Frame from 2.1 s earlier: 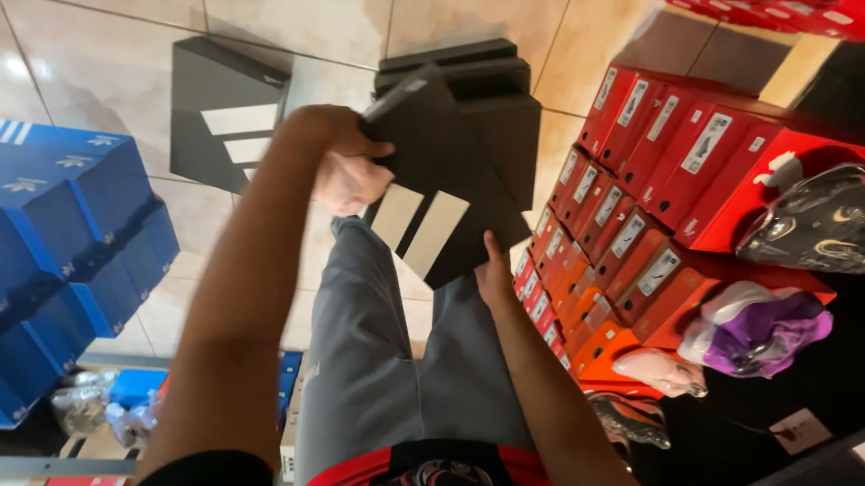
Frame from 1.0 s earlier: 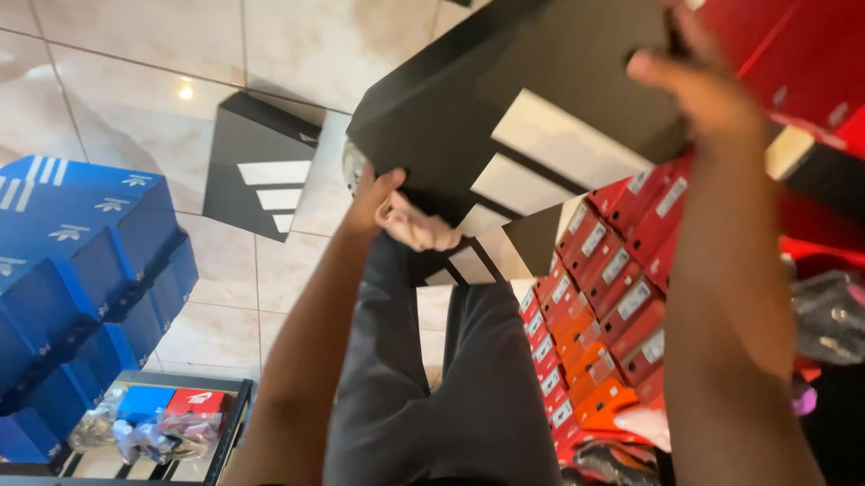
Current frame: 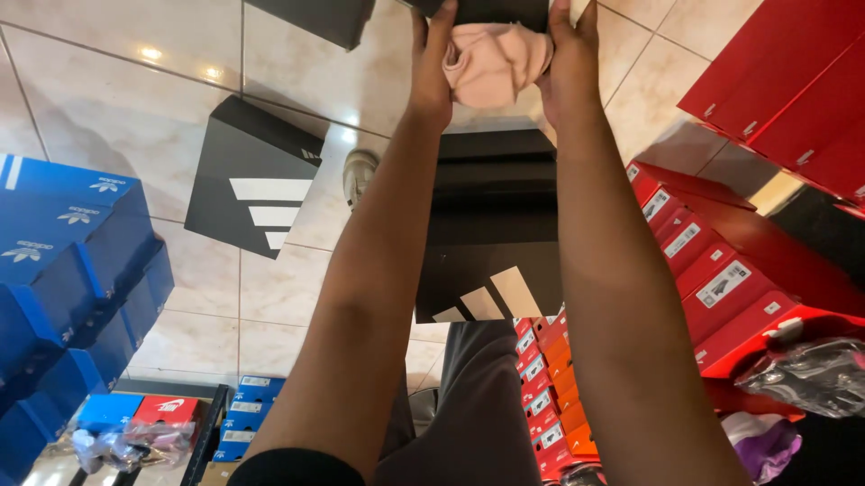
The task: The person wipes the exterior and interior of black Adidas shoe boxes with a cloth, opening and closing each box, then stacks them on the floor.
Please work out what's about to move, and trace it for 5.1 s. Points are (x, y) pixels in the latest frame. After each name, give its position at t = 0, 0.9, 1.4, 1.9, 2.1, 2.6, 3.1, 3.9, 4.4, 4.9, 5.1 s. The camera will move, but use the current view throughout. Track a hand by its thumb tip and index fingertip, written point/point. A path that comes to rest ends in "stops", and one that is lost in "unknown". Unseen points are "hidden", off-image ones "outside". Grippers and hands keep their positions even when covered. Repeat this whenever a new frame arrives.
black Adidas shoe box: (487, 281) (487, 281) (471, 286) (469, 315) (480, 318) (484, 313) (485, 312) (485, 318) (487, 311) (490, 306) (492, 304)
pink cloth: (495, 63) (487, 250) (497, 255) (505, 247) (425, 238) (457, 235) (551, 216) (470, 311) (467, 286) (463, 263) (507, 312)
left hand: (443, 16)/outside (445, 268)/(465, 263) (412, 251)/(395, 228) (427, 279)/(403, 250) (425, 282)/(406, 254) (424, 282)/(410, 256) (424, 283)/(411, 256) (424, 287)/(416, 260) (427, 281)/(421, 257) (428, 276)/(420, 251) (429, 274)/(424, 250)
right hand: (560, 6)/outside (457, 295)/(497, 270) (465, 269)/(473, 248) (482, 249)/(495, 232) (404, 249)/(417, 214) (440, 251)/(458, 213) (539, 219)/(546, 205) (447, 310)/(445, 300) (440, 294)/(438, 277) (432, 267)/(430, 257) (481, 304)/(480, 304)

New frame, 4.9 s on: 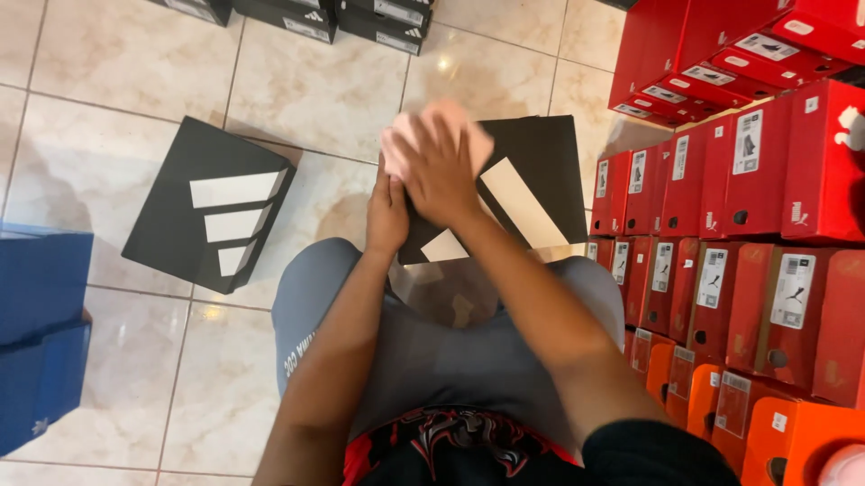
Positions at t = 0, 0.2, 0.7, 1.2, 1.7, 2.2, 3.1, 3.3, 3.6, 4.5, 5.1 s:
black Adidas shoe box: (487, 189) (487, 189) (487, 178) (486, 175) (478, 172) (482, 173) (486, 177) (486, 177) (491, 181) (492, 188) (492, 191)
pink cloth: (435, 140) (510, 194) (458, 175) (388, 115) (468, 103) (541, 103) (464, 188) (545, 147) (467, 199) (568, 137) (574, 159)
left hand: (399, 171)/(385, 144) (401, 171)/(389, 143) (397, 167)/(386, 142) (416, 163)/(382, 138) (412, 162)/(380, 138) (411, 163)/(377, 136) (393, 164)/(384, 137) (399, 164)/(390, 138) (400, 165)/(391, 140) (417, 168)/(394, 145) (421, 173)/(397, 149)
right hand: (404, 166)/(394, 129) (479, 208)/(470, 181) (431, 207)/(421, 184) (369, 109)/(380, 110) (439, 106)/(462, 97) (515, 94)/(528, 96) (434, 213)/(423, 185) (509, 165)/(511, 129) (444, 218)/(440, 186) (589, 130)/(580, 131) (588, 156)/(576, 152)

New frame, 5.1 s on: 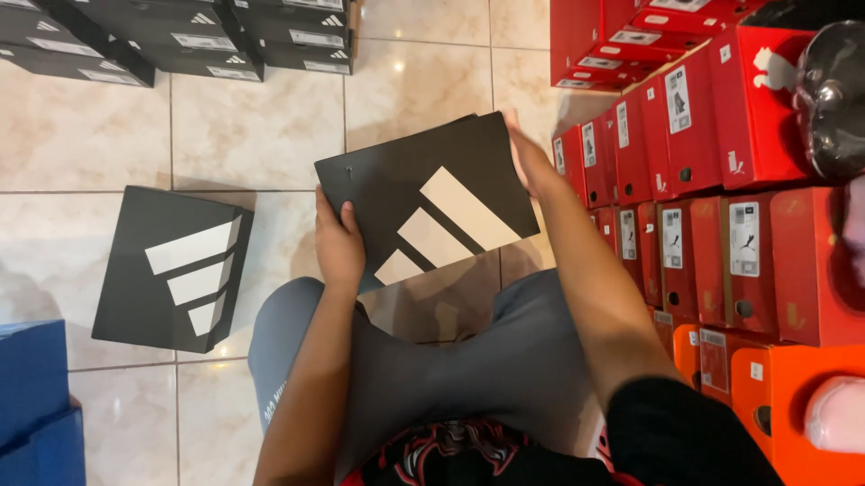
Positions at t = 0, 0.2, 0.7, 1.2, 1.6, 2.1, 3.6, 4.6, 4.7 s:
black Adidas shoe box: (427, 200) (427, 200) (427, 205) (435, 202) (426, 199) (411, 198) (380, 189) (375, 188) (373, 186)
pink cloth: (514, 135) (523, 250) (399, 288) (392, 289) (452, 263) (394, 289) (410, 297) (208, 228) (262, 223)
left hand: (350, 204)/(320, 187) (349, 202)/(318, 183) (353, 206)/(326, 185) (356, 207)/(330, 187) (350, 210)/(321, 192) (336, 207)/(306, 190) (385, 295)/(369, 277) (238, 247)/(192, 226) (279, 239)/(241, 213)
right hand: (514, 136)/(504, 134) (542, 208)/(529, 212) (441, 266)/(417, 260) (437, 262)/(413, 265) (485, 258)/(449, 260) (407, 307)/(399, 307) (385, 171)/(388, 131) (381, 171)/(378, 132) (378, 172)/(377, 132)

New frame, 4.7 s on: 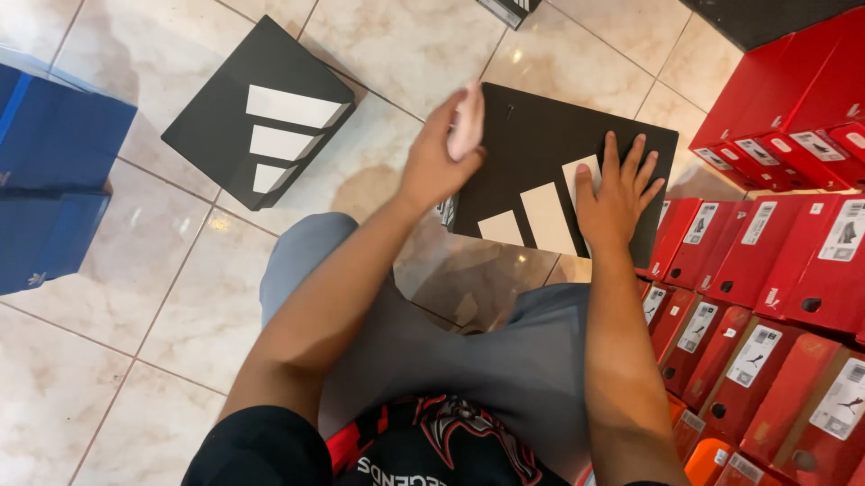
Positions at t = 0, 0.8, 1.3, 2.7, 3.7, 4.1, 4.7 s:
black Adidas shoe box: (561, 173) (561, 175) (563, 182) (708, 169) (635, 136) (625, 129) (623, 130)
pink cloth: (466, 121) (473, 112) (474, 118) (754, 137) outside (638, 3) (718, 77)
left hand: (461, 146)/(457, 96) (491, 119)/(465, 88) (493, 119)/(464, 102) (753, 40)/(736, 17) outside outside outside
right hand: (582, 168)/(612, 136) (579, 171)/(609, 137) (579, 177)/(609, 145) (749, 141)/(804, 130) (579, 30)/outside (593, 44)/outside (653, 83)/(682, 46)

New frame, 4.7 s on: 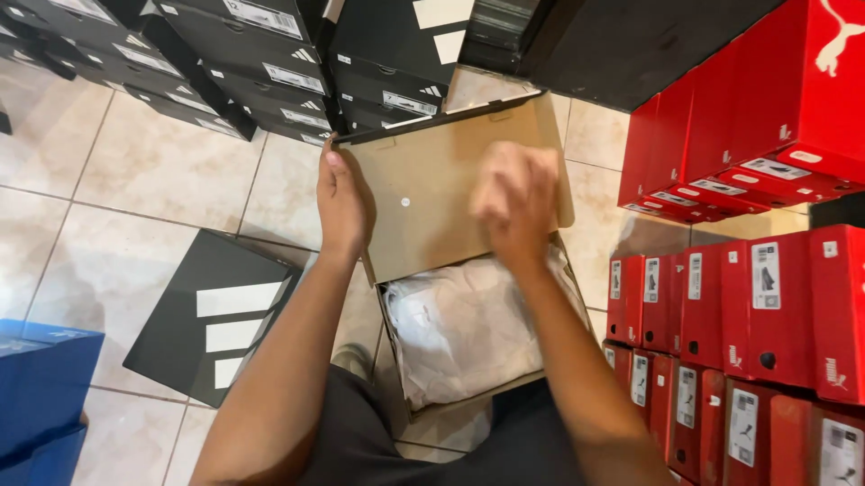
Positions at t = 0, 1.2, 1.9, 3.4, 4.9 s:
black Adidas shoe box: (462, 263) (469, 262) (460, 258) (496, 330) (546, 247)
pink cloth: (516, 182) (414, 190) (487, 183) outside (652, 301)
left hand: (329, 153)/(333, 130) (337, 152)/(338, 130) (335, 150)/(334, 132) (454, 298)/(456, 260) (492, 181)/(484, 144)
right hand: (474, 207)/(476, 176) (414, 231)/(411, 204) (457, 208)/(488, 175) (575, 481)/(562, 476) (676, 256)/(663, 270)

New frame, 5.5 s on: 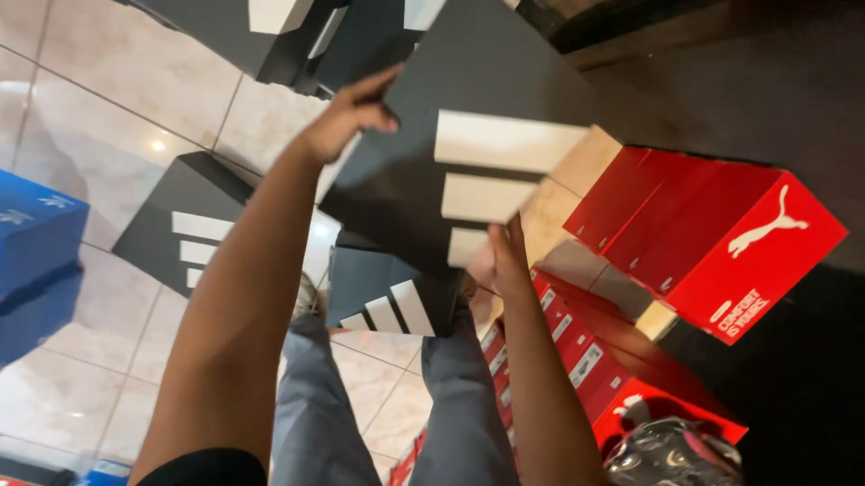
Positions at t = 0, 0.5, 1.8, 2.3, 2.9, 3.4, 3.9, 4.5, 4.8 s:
black Adidas shoe box: (466, 142) (454, 62) (458, 124) hidden hidden hidden hidden hidden hidden
pink cloth: (484, 270) (477, 153) (537, 249) (454, 268) (421, 254) (461, 256) (480, 242) (484, 233) (398, 231)
left hand: (392, 130)/(403, 69) (338, 72)/(344, 51) (390, 222)/(375, 210) (384, 272)/(371, 257) (389, 283)/(377, 264) (384, 283)/(373, 262) (381, 278)/(369, 259) (383, 274)/(373, 255) (384, 273)/(375, 254)
right hand: (494, 231)/(500, 199) (485, 108)/(487, 83) (556, 232)/(570, 220) (439, 275)/(453, 260) (419, 256)/(418, 247) (436, 251)/(454, 242) (458, 235)/(473, 241) (466, 226)/(480, 232) (383, 225)/(395, 226)

